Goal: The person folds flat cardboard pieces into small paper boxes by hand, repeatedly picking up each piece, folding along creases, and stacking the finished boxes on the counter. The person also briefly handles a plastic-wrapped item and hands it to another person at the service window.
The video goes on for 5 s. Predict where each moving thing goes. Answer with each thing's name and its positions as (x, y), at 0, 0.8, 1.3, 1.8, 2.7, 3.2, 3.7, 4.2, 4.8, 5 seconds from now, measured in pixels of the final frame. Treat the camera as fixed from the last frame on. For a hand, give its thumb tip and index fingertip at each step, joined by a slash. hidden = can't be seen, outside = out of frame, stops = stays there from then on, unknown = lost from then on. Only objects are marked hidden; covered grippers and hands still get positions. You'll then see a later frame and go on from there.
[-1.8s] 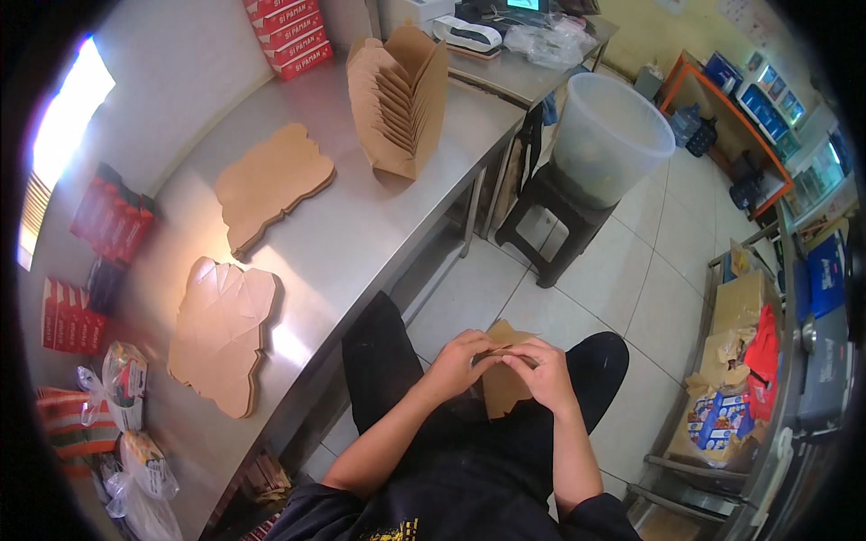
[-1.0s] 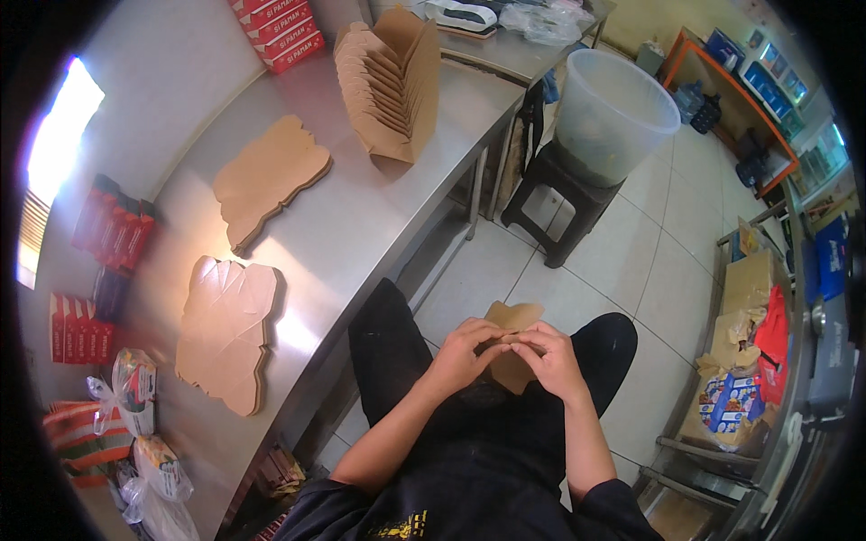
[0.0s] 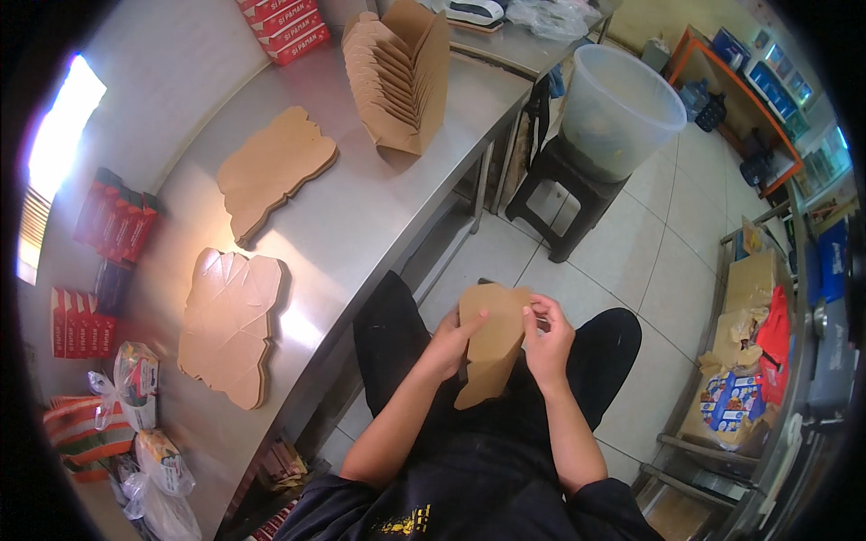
brown cardboard takeaway box: (491, 338) (490, 335) (497, 336) (493, 340) (488, 329) (483, 313) (483, 302) (482, 295) (490, 305) (481, 327)
left hand: (484, 310)/(481, 299) (491, 318)/(500, 315) (492, 315)/(505, 316) (484, 316)/(500, 318) (460, 301)/(487, 305) (479, 319)/(489, 317) (458, 299)/(474, 299) (471, 311)/(490, 308) (475, 317)/(493, 303) (481, 342)/(494, 317)
right hand: (527, 309)/(531, 299) (507, 312)/(522, 306) (520, 307)/(527, 306) (515, 311)/(513, 311) (488, 368)/(497, 347) (500, 335)/(504, 338) (512, 340)/(521, 333) (511, 326)/(521, 328) (522, 334)/(532, 312) (510, 345)/(512, 303)

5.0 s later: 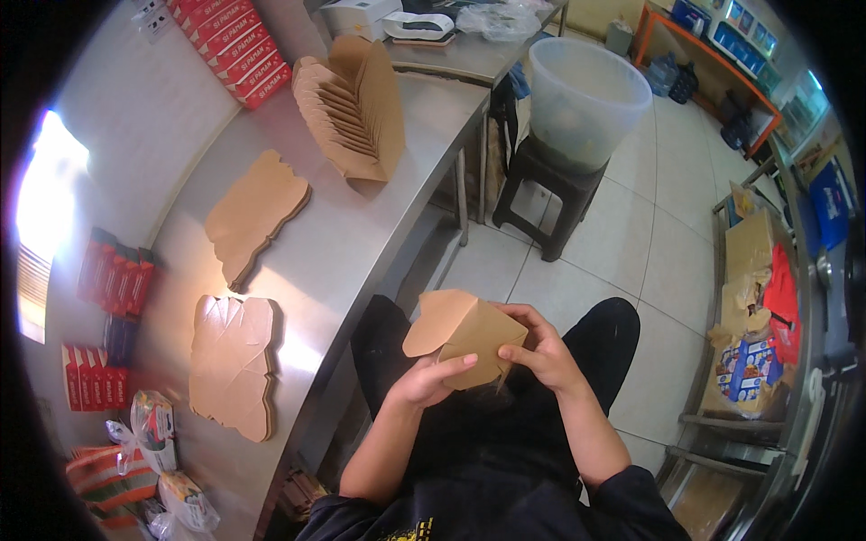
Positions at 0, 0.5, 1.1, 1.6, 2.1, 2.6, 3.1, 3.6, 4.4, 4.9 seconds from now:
brown cardboard takeaway box: (468, 338) (462, 338) (495, 342) (479, 354) (477, 328) (480, 329) (477, 335) (491, 344) (507, 362) (496, 356)
left hand: (468, 353)/(481, 326) (470, 347)/(482, 334) (496, 385)/(508, 374) (472, 361)/(492, 354) (489, 340)/(492, 333) (478, 332)/(495, 334) (479, 337)/(502, 330) (482, 337)/(499, 332) (505, 356)/(512, 351) (502, 345)/(509, 331)
right hand: (497, 352)/(496, 311) (499, 357)/(496, 321) (522, 347)/(524, 313) (502, 360)/(506, 354) (502, 353)/(507, 357) (511, 348)/(522, 356) (519, 351)/(529, 325) (509, 363)/(524, 333) (527, 342)/(531, 340) (513, 342)/(522, 336)

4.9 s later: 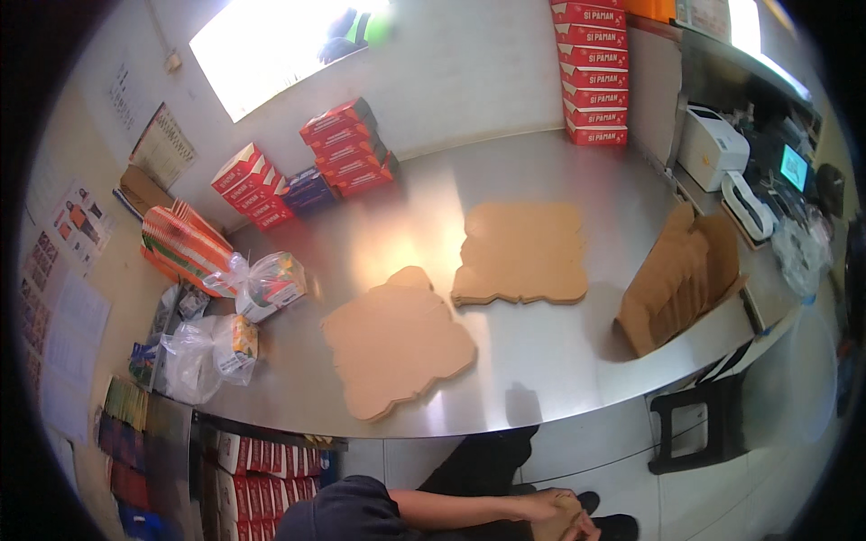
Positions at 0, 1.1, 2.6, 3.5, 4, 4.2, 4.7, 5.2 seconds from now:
brown cardboard takeaway box: (555, 522) (379, 371) (459, 235) (350, 229) stops
food container in clear plastic bag: (233, 348) (233, 348) (236, 344) (232, 244) (289, 238) (293, 211) (240, 235) (162, 278)
left hand: (564, 514)/(578, 509) (341, 318)/(367, 326) (265, 355)/(225, 343) (215, 284)/(190, 292) (198, 293)/(287, 308) (210, 273)/(276, 287) (221, 254)/(232, 260) (170, 295)/(177, 277)
right hand: (573, 521)/(581, 523) (405, 334)/(420, 307) (451, 259)/(460, 227) (241, 273)/(266, 237) (317, 208)/(329, 236) (344, 191)/(335, 226) (262, 201)/(321, 259) (166, 279)/(185, 270)

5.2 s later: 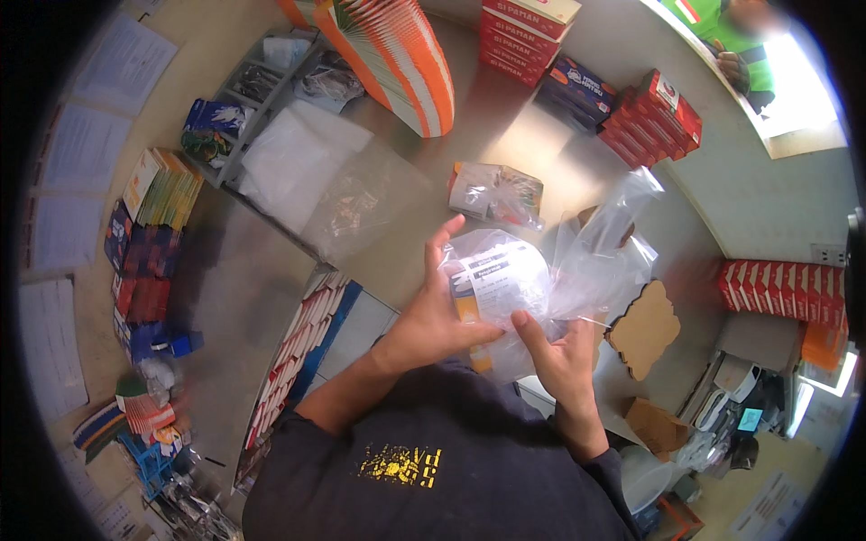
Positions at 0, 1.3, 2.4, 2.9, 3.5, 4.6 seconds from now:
food container in clear plastic bag: (498, 295) (465, 249) (500, 285) (502, 280) (502, 252) (645, 207)
left hand: (505, 329)/(460, 217) (463, 267)/(435, 178) (483, 312)/(499, 229) (486, 309)/(503, 224) (491, 268)/(498, 229) (599, 165)/(645, 192)
right hand: (513, 312)/(525, 286) (480, 257)/(507, 230) (492, 337)/(525, 332) (492, 329)/(527, 328) (519, 281)/(546, 261) (744, 208)/(737, 229)

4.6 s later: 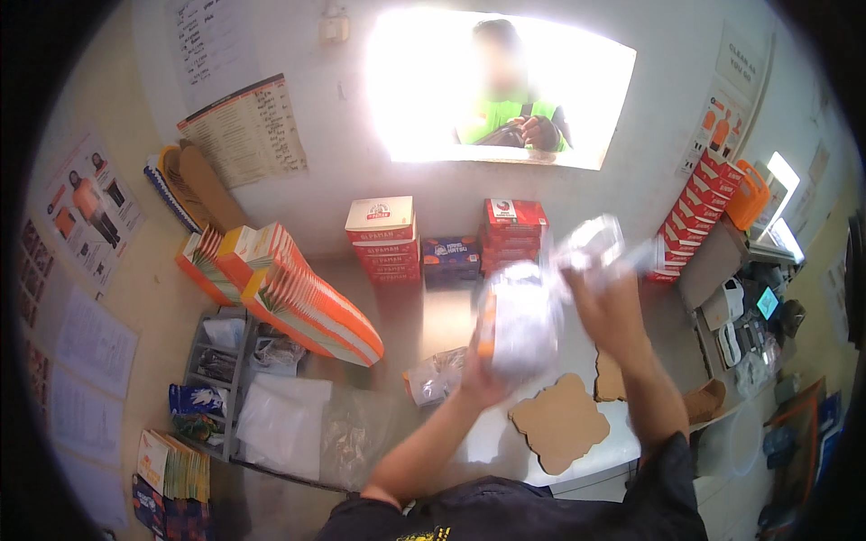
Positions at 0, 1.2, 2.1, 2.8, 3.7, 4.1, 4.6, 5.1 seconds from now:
brown cardboard takeaway box: (528, 339) (528, 339) (533, 336) (637, 479) (647, 493) (638, 497) (644, 508) (634, 498)
food container in clear plastic bag: (521, 322) (516, 141) hidden hidden hidden hidden hidden hidden
left hand: (482, 318)/(523, 305) (488, 144)/(521, 146) (531, 353)/(529, 348) (632, 482)/(613, 470) (638, 506)/(642, 492) (633, 513)/(637, 497) (645, 502)/(642, 498) outside
right hand: (564, 272)/(574, 283) (551, 87)/(551, 93) (578, 478)/(577, 470) (650, 485)/(635, 476) (649, 500)/(653, 499) (638, 505)/(642, 503) (649, 519)/(652, 505) (636, 510)/(642, 505)

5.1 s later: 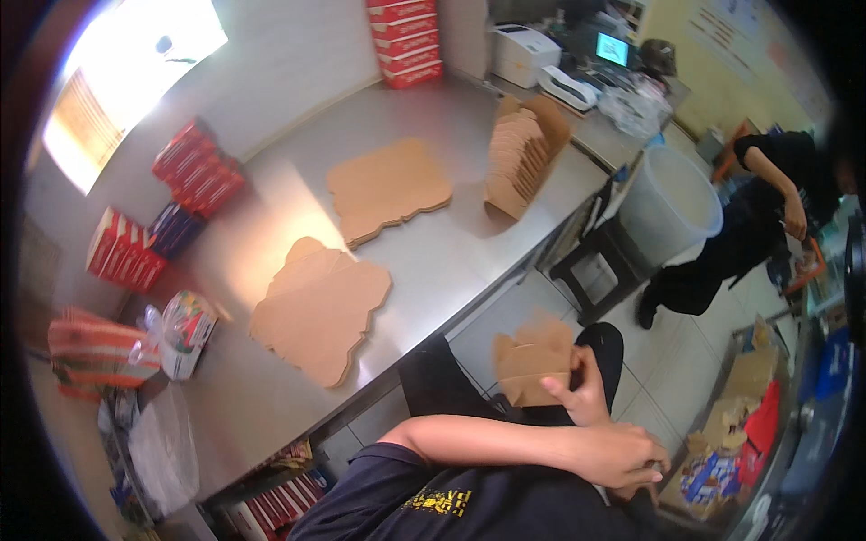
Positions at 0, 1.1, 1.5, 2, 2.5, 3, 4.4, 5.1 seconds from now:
brown cardboard takeaway box: (533, 361) (438, 335) (430, 330) (397, 329) (386, 323) (606, 313) (677, 321) (681, 322)
stack of nested brown cardboard boxes: (525, 156) (525, 156) (525, 156) (525, 156) (525, 156) (525, 156) (592, 203) (605, 309)
left hand: (655, 479)/(654, 470) (656, 466)/(659, 477) (646, 454)/(652, 459) (641, 451)/(652, 442) (637, 455)/(651, 437) (562, 340)/(578, 298) (572, 240)/(552, 171) (583, 345)/(607, 284)
right hand: (545, 381)/(564, 365) (432, 353)/(416, 304) (421, 342)/(407, 298) (379, 324)/(373, 301) (388, 318)/(383, 296) (628, 336)/(629, 318) (684, 340)/(685, 331) (680, 337)/(680, 338)

